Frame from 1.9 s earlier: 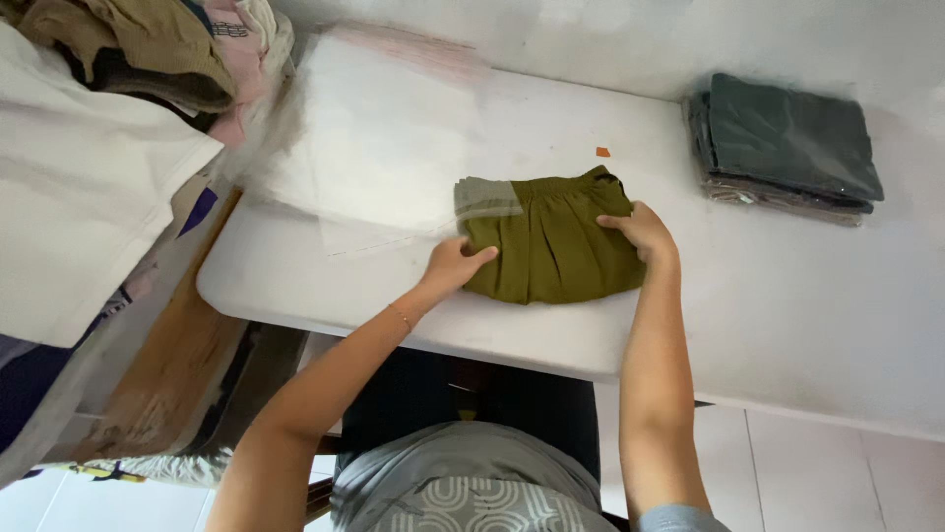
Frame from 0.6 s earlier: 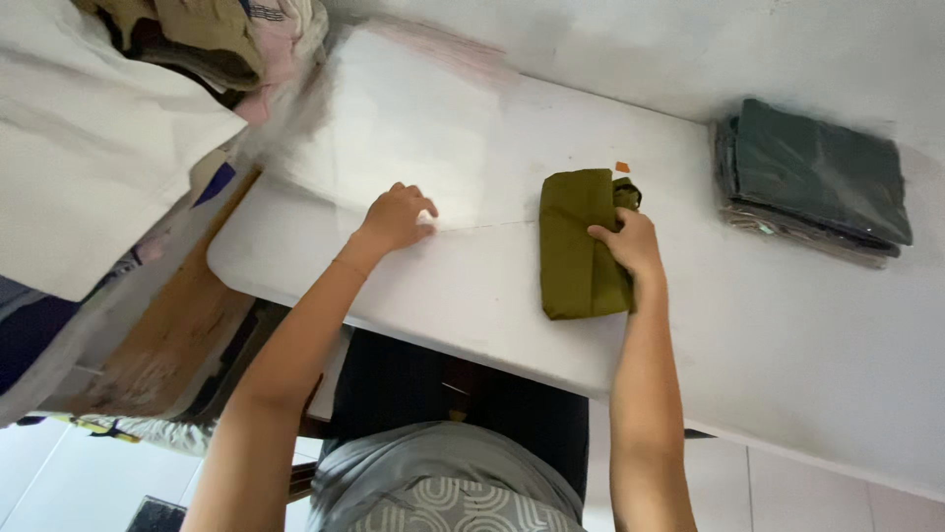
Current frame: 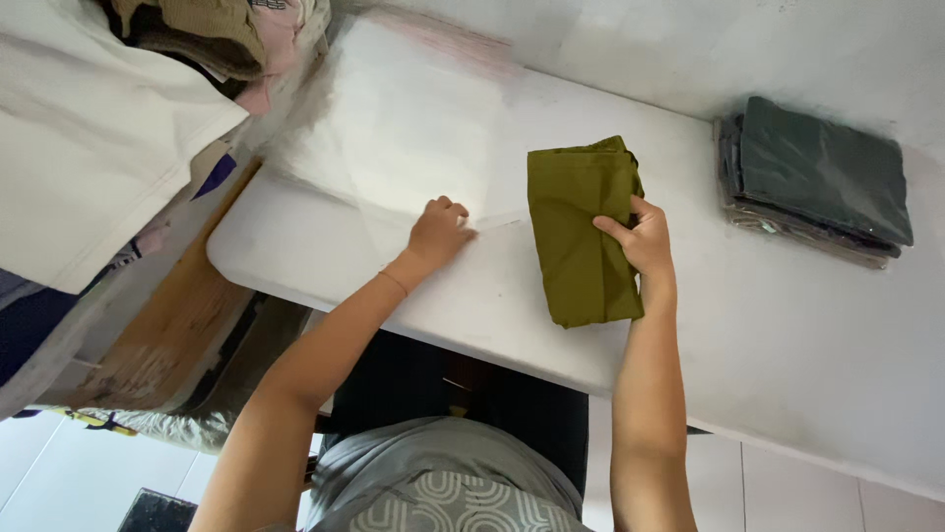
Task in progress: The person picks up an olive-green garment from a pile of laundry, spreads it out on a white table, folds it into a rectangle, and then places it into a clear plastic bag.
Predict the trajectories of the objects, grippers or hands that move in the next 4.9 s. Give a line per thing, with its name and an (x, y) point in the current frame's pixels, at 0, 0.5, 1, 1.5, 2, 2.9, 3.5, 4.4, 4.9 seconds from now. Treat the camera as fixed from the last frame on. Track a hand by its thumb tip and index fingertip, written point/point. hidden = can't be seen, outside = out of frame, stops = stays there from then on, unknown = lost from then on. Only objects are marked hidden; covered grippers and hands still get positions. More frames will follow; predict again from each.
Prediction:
olive-green garment: (586, 233) (578, 232) (537, 247) (507, 232) (500, 229) (501, 203) (470, 195) (456, 182) (494, 173)
clear plastic bag: (428, 152) (427, 156) (423, 162) (437, 152) (443, 157) (471, 181) (463, 182) (458, 177) (497, 179)
left hand: (474, 233)/(465, 217) (463, 218)/(465, 218) (467, 158)/(479, 152) (483, 224)/(493, 209) (468, 247)/(456, 272) (526, 305)/(517, 295) (523, 265)/(529, 247) (517, 283)/(505, 254) (524, 243)/(508, 234)
right hand: (591, 219)/(600, 207) (581, 221)/(593, 213) (534, 242)/(530, 221) (509, 213)/(503, 198) (491, 217)/(514, 193) (496, 221)/(495, 216) (468, 209)/(441, 170) (445, 184)/(432, 157) (499, 170)/(513, 146)

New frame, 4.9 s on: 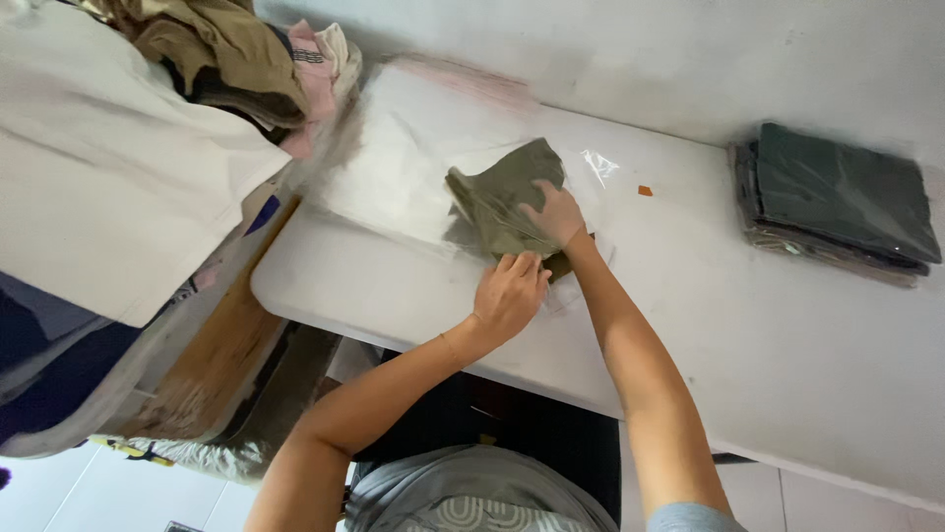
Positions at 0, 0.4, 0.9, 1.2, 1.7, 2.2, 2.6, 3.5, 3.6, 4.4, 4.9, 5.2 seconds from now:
olive-green garment: (514, 207) (516, 221) (517, 226) (510, 230) (507, 230) (505, 232) (504, 232) (492, 239) stops
clear plastic bag: (520, 214) (520, 221) (517, 229) (510, 237) (508, 236) (511, 239) (508, 241) (499, 253) (499, 253) (496, 249) (496, 256) (497, 259)
left hand: (547, 275)/(531, 266) (516, 311)/(486, 300) (535, 320)/(525, 295) (555, 374)/(542, 335) (512, 321)/(509, 315) (534, 339)/(516, 315) (535, 357)/(522, 326) (542, 360)/(528, 327) (547, 363)/(537, 328) (509, 301)/(469, 260) (553, 369)/(534, 323) (556, 375)/(531, 330)
right hand: (519, 203)/(532, 181) (528, 221)/(543, 199) (526, 230)/(538, 214) (461, 235)/(459, 226) (479, 237)/(507, 198) (478, 227)/(519, 189) (465, 248)/(467, 218) (498, 225)/(515, 200) (495, 207)/(513, 186) (434, 286)/(438, 228) (487, 306)/(495, 250) (482, 293)/(487, 240)

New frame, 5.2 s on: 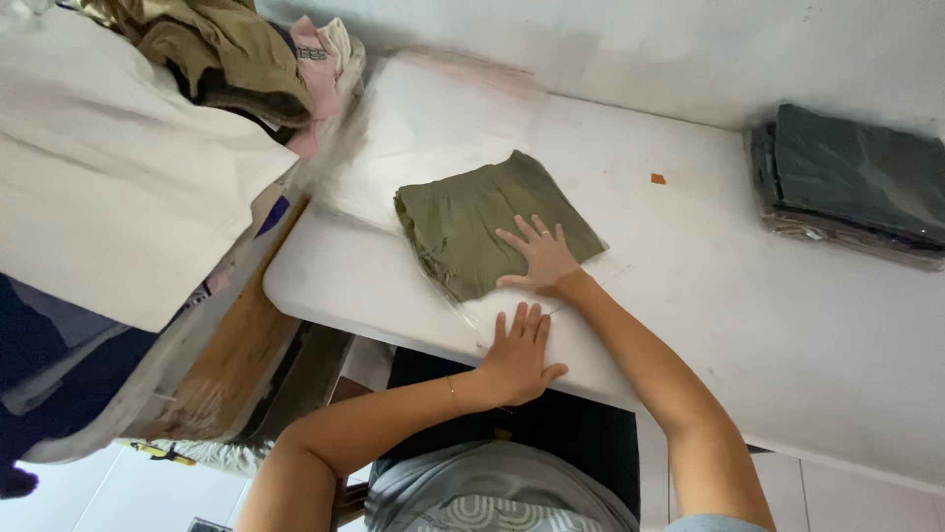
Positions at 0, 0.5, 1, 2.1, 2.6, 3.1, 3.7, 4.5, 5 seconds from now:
olive-green garment: (495, 226) (476, 212) (475, 211) (521, 240) (523, 237) (518, 226) (512, 219) stops
clear plastic bag: (506, 248) (502, 244) (496, 237) (538, 264) (538, 263) (535, 262) (531, 256) (527, 249) (523, 249)
left hand: (569, 364)/(543, 319) (567, 368)/(547, 323) (534, 292)/(541, 264) (568, 333)/(582, 309) (560, 317)/(584, 289) (576, 366)/(584, 362) (594, 405)/(574, 349) (546, 316)/(550, 295) (549, 318)/(556, 287)
right hand: (492, 283)/(495, 230) (481, 263)/(481, 216) (484, 221)/(486, 204) (506, 197)/(563, 177) (519, 225)/(538, 204) (483, 263)/(503, 232) (504, 260)/(531, 229) (503, 248)/(528, 215) (457, 276)/(454, 231)

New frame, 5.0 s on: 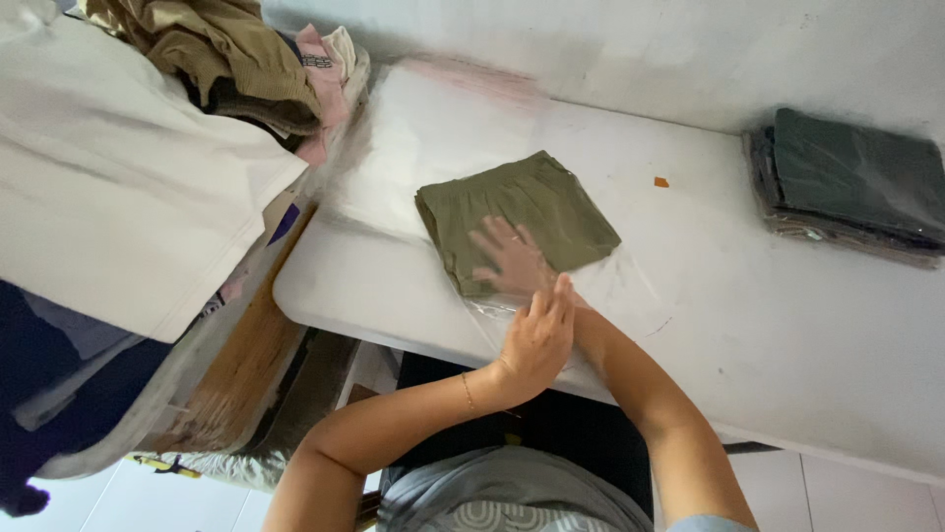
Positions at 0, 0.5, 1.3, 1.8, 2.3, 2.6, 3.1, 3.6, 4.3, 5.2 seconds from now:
olive-green garment: (512, 223) (518, 222) (556, 225) (551, 233) (552, 228) (563, 229) (554, 231) (551, 235) (579, 235) (553, 243)
clear plastic bag: (532, 256) (540, 254) (561, 267) (552, 271) (556, 274) (564, 275) (559, 280) (555, 286) (583, 273) (549, 291)
left hand: (559, 324)/(565, 293) (554, 320)/(570, 288) (592, 378)/(595, 389) (590, 429)/(592, 376) (593, 420)/(586, 377) (602, 416)/(593, 380) (525, 227)/(519, 203) (523, 236)/(513, 215) (475, 195)/(452, 187) (492, 205)/(469, 198)
right hand: (464, 284)/(461, 238) (513, 196)/(538, 182) (575, 225)/(609, 211) (519, 273)/(538, 245) (542, 258)/(577, 241) (552, 284)/(600, 268) (589, 232)/(582, 229) (608, 232)/(620, 216) (635, 212)/(641, 214) (615, 245)/(638, 247)

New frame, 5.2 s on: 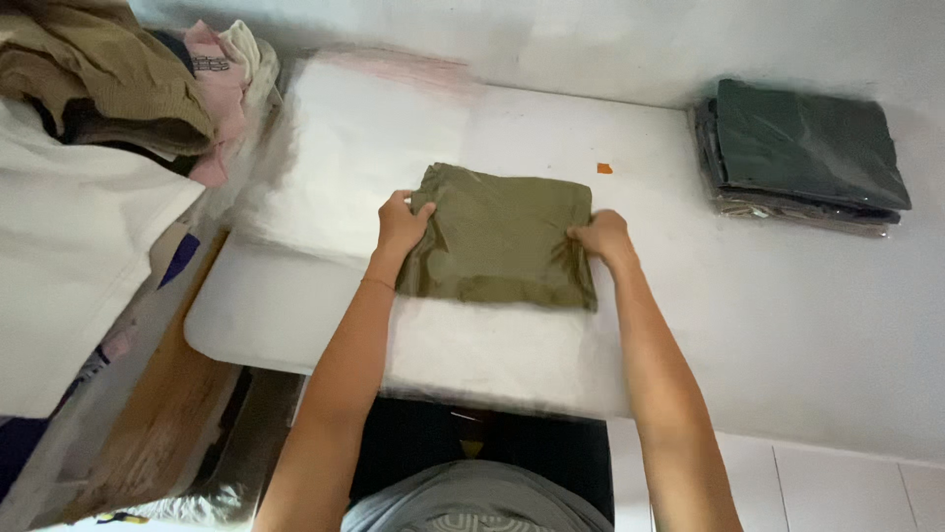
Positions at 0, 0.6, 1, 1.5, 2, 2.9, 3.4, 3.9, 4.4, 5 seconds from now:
olive-green garment: (501, 238) (495, 230) (495, 230) (494, 229) (502, 221) (505, 221) (504, 216) (504, 215) (492, 220) (496, 221)
clear plastic bag: (502, 288) (503, 277) (502, 266) (496, 265) (498, 255) (502, 257) (505, 257) (503, 255) (495, 260) (495, 272)
left hand: (433, 202)/(410, 195) (485, 371)/(479, 354) (488, 300)/(484, 301) (505, 303)/(503, 302) (499, 305)/(495, 302) (505, 303)/(505, 300) (510, 322)/(507, 320) (509, 316)/(506, 316) (492, 315)/(489, 315) (479, 234)/(469, 203)
right hand: (564, 235)/(589, 234) (527, 251)/(538, 221) (465, 372)/(469, 357) (450, 264)/(452, 227) (417, 198)/(425, 176) (428, 222)/(448, 193) (454, 242)/(481, 220) (476, 233)/(503, 218) (514, 340)/(481, 347) (515, 220)/(530, 194)

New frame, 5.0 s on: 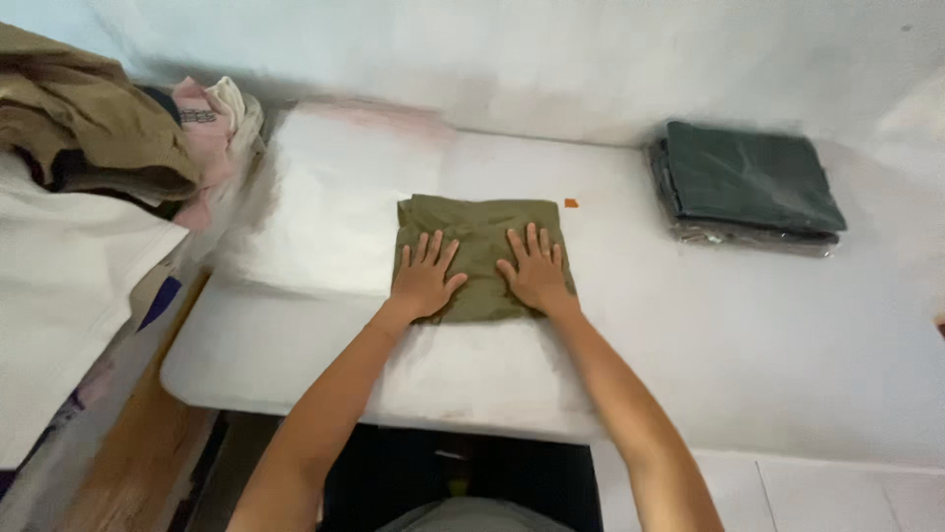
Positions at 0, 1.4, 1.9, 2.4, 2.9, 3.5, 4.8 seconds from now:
left hand: (466, 272)/(455, 242) (403, 210)/(398, 215) (402, 206)/(391, 213) (388, 208)/(379, 209) (455, 239)/(437, 207) (467, 256)/(451, 227) (473, 272)/(450, 225)
right hand: (501, 257)/(513, 232) (517, 258)/(531, 236) (518, 260)/(529, 239) (521, 260)/(528, 240) (514, 257)/(522, 235) (498, 272)/(511, 244) (486, 233)/(501, 212)

